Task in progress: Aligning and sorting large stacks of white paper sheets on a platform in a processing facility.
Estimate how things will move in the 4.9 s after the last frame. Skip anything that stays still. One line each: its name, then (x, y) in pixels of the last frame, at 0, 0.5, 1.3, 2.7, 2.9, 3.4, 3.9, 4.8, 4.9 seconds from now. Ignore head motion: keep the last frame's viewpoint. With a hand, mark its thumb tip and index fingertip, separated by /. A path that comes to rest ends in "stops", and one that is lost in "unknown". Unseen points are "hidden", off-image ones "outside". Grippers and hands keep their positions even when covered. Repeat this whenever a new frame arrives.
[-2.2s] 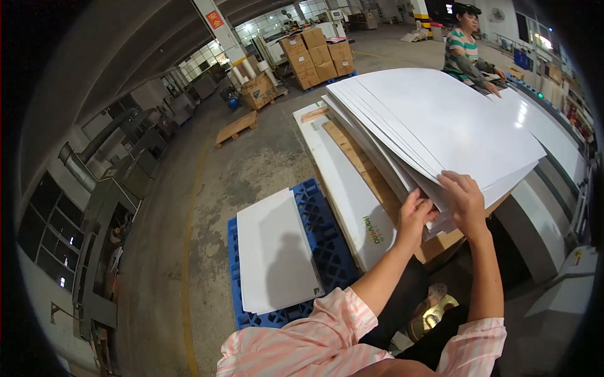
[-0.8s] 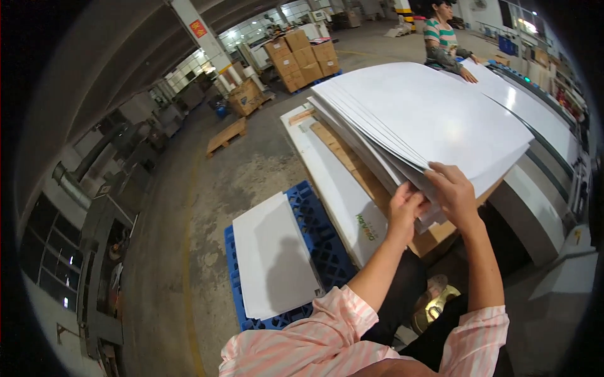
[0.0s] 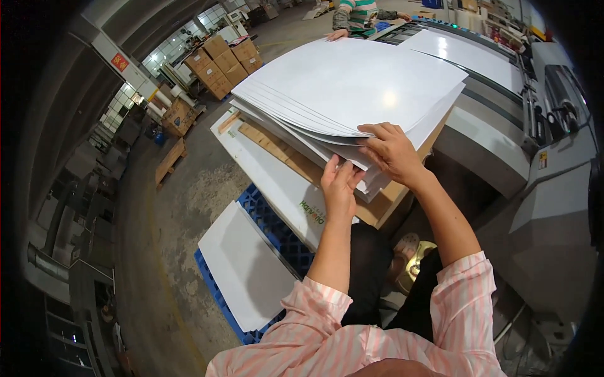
fanned bunch of large white paper sheets: (349, 89) (355, 82) (356, 85) (337, 80) (342, 77) (331, 84) (331, 84) (327, 86) (326, 87)
left hand: (348, 160)/(343, 153) (348, 159)/(348, 157) (343, 156)/(354, 150) (352, 154)/(346, 153) (359, 162)/(341, 156) (352, 160)/(345, 150) (349, 155)/(340, 150) (356, 156)/(367, 163) (359, 161)/(367, 167)
right hand: (368, 154)/(366, 145) (359, 133)/(360, 129) (361, 151)/(360, 138) (362, 141)/(363, 137) (388, 103)/(378, 116) (365, 155)/(352, 146) (362, 155)/(360, 143) (378, 144)/(376, 136) (373, 146)/(367, 138)

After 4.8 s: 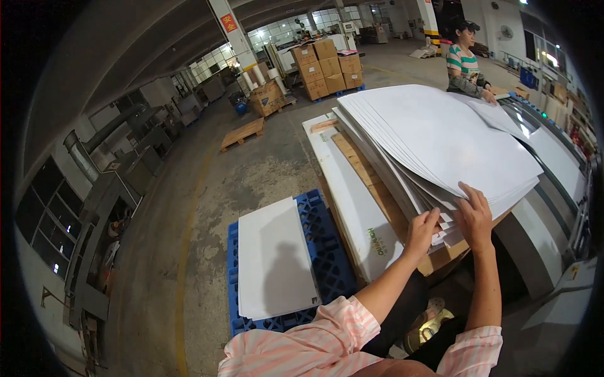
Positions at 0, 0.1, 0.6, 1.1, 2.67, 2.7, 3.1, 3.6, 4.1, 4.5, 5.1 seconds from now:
fanned bunch of large white paper sheets: (439, 139) (437, 140) (449, 137) (441, 141) (452, 151) (451, 151) (446, 147) (439, 144) (446, 148) (444, 147) (437, 146)
left hand: (437, 210)/(442, 219) (437, 214)/(440, 223) (440, 224)/(440, 227) (433, 210)/(439, 210) (437, 215)/(441, 218) stops
right hand: (460, 208)/(461, 200) (456, 207)/(454, 198) (469, 182)/(462, 183) (445, 211)/(448, 204) (453, 203)/(449, 203) (453, 202)/(449, 204) (449, 208)/(447, 206) (462, 212)/(455, 210) unknown

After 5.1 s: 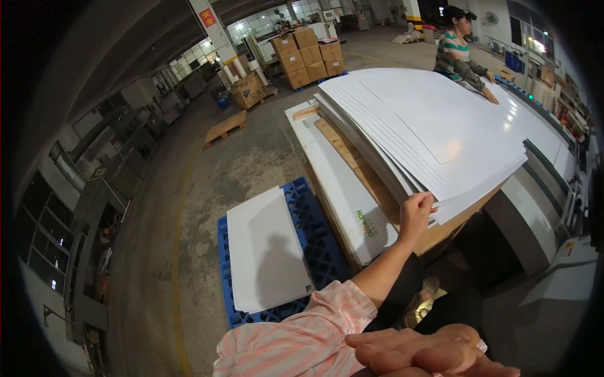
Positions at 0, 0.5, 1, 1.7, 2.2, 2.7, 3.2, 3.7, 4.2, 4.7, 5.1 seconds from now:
fanned bunch of large white paper sheets: (423, 124) (425, 124) (430, 129) (454, 144) (461, 140) (457, 141) (458, 141) (454, 142) stops
left hand: (430, 196)/(433, 197) (430, 196)/(432, 196) (427, 195)/(429, 196) (422, 194)/(423, 190) (418, 191)/(419, 187) (420, 195)/(421, 191) stops
right hand: outside/(477, 351) outside/(514, 347) outside/(552, 349) unknown

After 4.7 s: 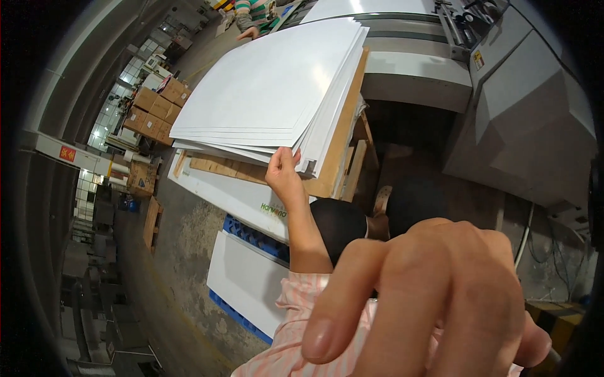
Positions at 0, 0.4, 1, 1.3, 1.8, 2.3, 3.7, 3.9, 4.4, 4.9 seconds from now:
fanned bunch of large white paper sheets: (270, 87) (268, 88) (272, 89) (270, 90) (267, 91) (272, 87) (271, 89) (263, 96) (247, 97) (243, 84)
left hand: (285, 149)/(285, 146) (286, 151)/(287, 146) (284, 151)/(285, 147) (287, 150)/(289, 147) (286, 150)/(289, 147) (281, 147)/(291, 149) (276, 152)/(265, 150) (278, 150)/(270, 149) (278, 146)/(273, 149) (284, 151)/(276, 148)
right hand: (552, 267)/(493, 306) (545, 273)/(479, 319) (533, 261)/(473, 290) (527, 252)/(469, 278) (530, 253)/(469, 276) (535, 242)/(492, 250) (499, 155)/(380, 95) (310, 89)/(296, 85) (290, 148)/(292, 141) (281, 104)/(282, 102)

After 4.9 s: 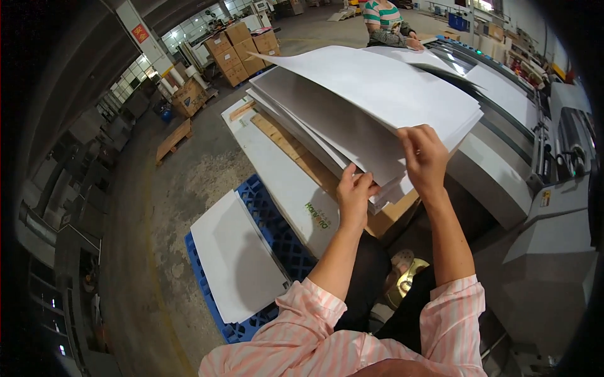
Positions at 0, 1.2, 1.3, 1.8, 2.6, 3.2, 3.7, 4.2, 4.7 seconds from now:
fanned bunch of large white paper sheets: (376, 90) (372, 95) (369, 103) (372, 104) (373, 104) (364, 97) (352, 94) (379, 95) (375, 101)
left hand: (368, 173)/(357, 164) (366, 172)/(355, 162) (364, 170)/(356, 161) (365, 165)/(356, 160) (362, 169)/(358, 161) (368, 170)/(369, 167) (372, 169)/(380, 177) (377, 180)/(379, 181) (362, 175)/(362, 164)
right hand: (403, 137)/(404, 136) (393, 147)/(393, 146) (386, 162)/(388, 161) (384, 166)/(387, 162) (382, 168)/(390, 171) (383, 159)/(391, 161) (388, 161)/(384, 144) (393, 140)/(389, 133) (386, 155)/(383, 151)

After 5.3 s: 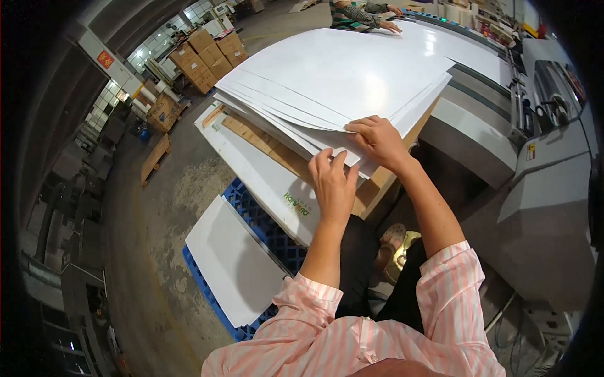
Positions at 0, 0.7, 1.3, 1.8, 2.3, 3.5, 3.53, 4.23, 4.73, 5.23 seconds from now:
fanned bunch of large white paper sheets: (338, 80) (332, 81) (335, 73) (328, 81) (331, 81) (327, 77) (325, 77) (332, 80) (336, 83) (338, 69)
left hand: (355, 168)/(344, 153) (329, 144)/(321, 141) (335, 150)/(319, 145) (329, 147)/(323, 140) (327, 145)/(327, 140) (338, 148)/(345, 153) (337, 147)/(345, 149) (328, 151)/(313, 142) (330, 145)/(320, 142) (337, 149)/(318, 144)
right hand: (355, 135)/(350, 127) (361, 143)/(351, 133) (367, 108)/(359, 109) (363, 144)/(346, 133) (356, 142)/(353, 134) (353, 132)/(348, 125) (353, 133)/(348, 125) (355, 138)/(348, 132) (366, 143)/(353, 134) (370, 102)/(360, 111)

